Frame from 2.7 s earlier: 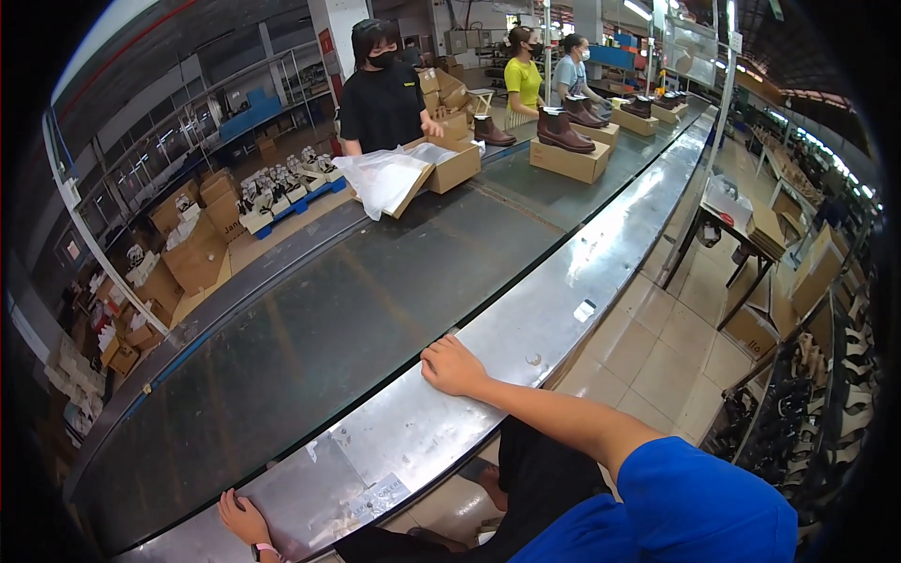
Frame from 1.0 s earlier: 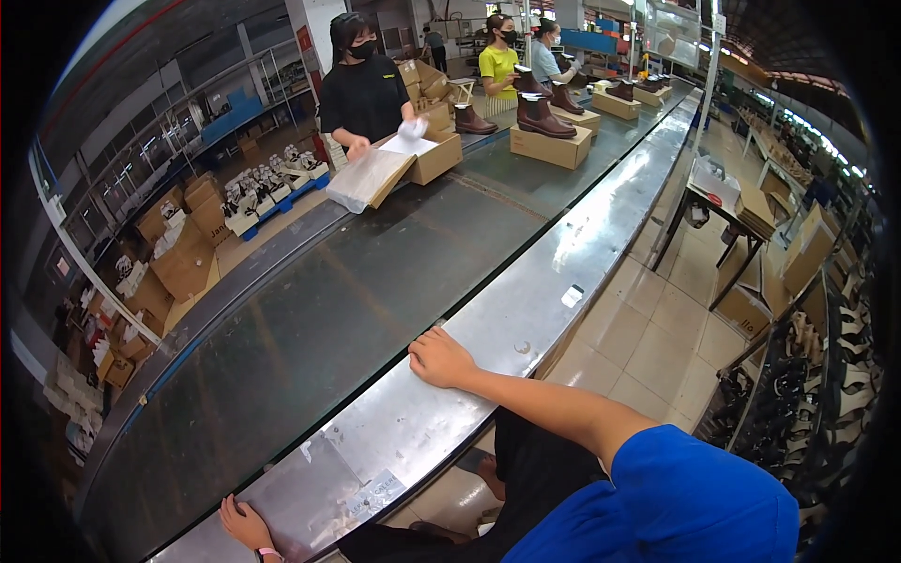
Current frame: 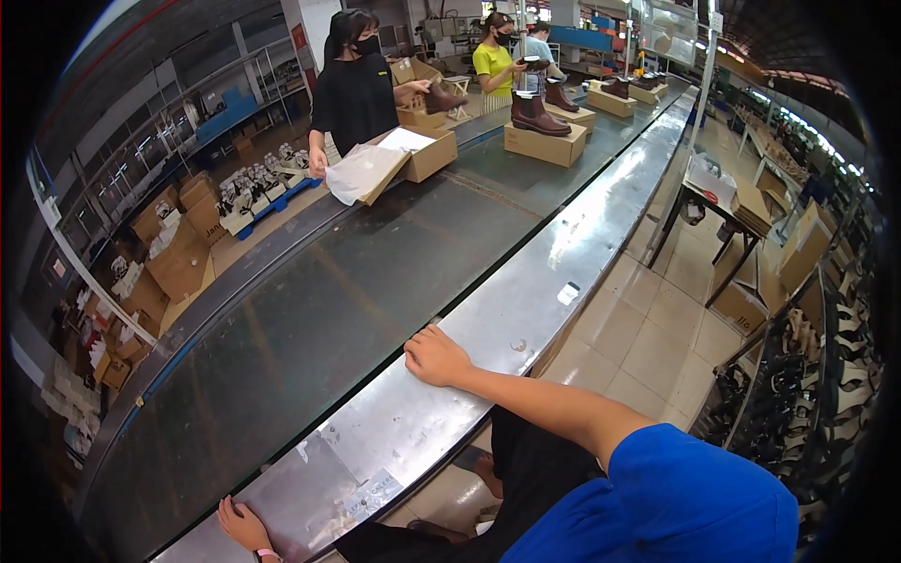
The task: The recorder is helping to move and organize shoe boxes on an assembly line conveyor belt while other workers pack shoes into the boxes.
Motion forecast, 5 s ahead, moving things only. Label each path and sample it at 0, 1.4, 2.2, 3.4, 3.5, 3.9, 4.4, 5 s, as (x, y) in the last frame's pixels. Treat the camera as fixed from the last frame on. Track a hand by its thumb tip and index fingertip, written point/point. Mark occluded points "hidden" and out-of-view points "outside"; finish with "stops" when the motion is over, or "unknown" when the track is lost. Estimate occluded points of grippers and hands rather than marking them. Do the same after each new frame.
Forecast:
right hand: (409, 356)/(413, 353) (424, 336)/(408, 316) (422, 350)/(404, 326) (412, 351)/(400, 324) (412, 352)/(398, 323) stops

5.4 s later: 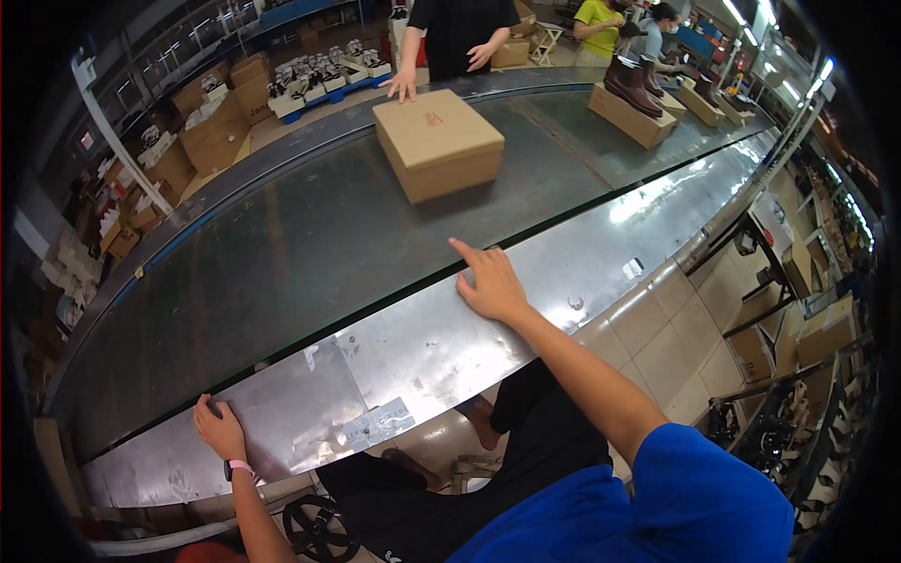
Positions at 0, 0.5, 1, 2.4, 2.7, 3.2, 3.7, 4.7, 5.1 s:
brown cardboard flexi shoe box: (438, 144) (385, 195) (294, 228) (260, 286) (260, 287) (260, 287) (260, 283) (249, 279) (252, 280)
right hand: (464, 275)/(456, 238) (426, 200)/(444, 181) (287, 470)/(284, 468) (287, 312)/(282, 271) (286, 312)/(282, 271) (286, 311)/(284, 269) (300, 300)/(290, 265) (267, 319)/(280, 276) (266, 319)/(277, 278)

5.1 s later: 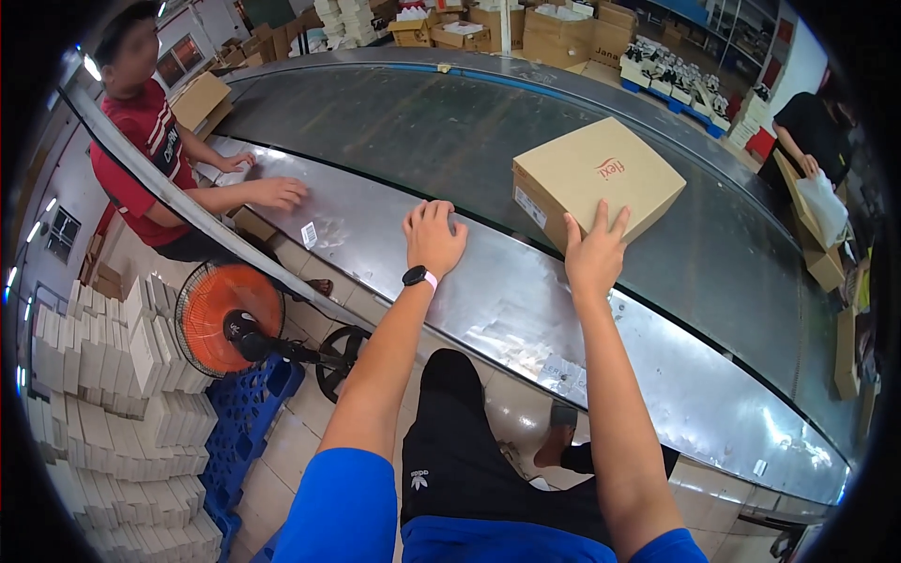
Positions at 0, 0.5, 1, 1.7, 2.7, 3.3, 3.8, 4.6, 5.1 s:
brown cardboard flexi shoe box: (597, 184) (598, 182) (669, 221) (697, 236) (704, 246) (681, 227) (347, 92) (347, 92) hidden
left hand: (455, 223)/(450, 210) (456, 223)/(451, 211) (453, 223)/(447, 209) (443, 225)/(441, 208) (449, 220)/(443, 205) (459, 222)/(455, 206) (458, 231)/(452, 216) (453, 226)/(448, 212) (424, 220)/(422, 202)
right hand: (569, 218)/(606, 203) (589, 222)/(619, 203) (702, 283)/(709, 253) (712, 299)/(723, 271) (715, 298)/(729, 272) (729, 275)/(718, 272) (396, 159)/(365, 151) (719, 401)/(725, 382) (706, 394)/(716, 377)

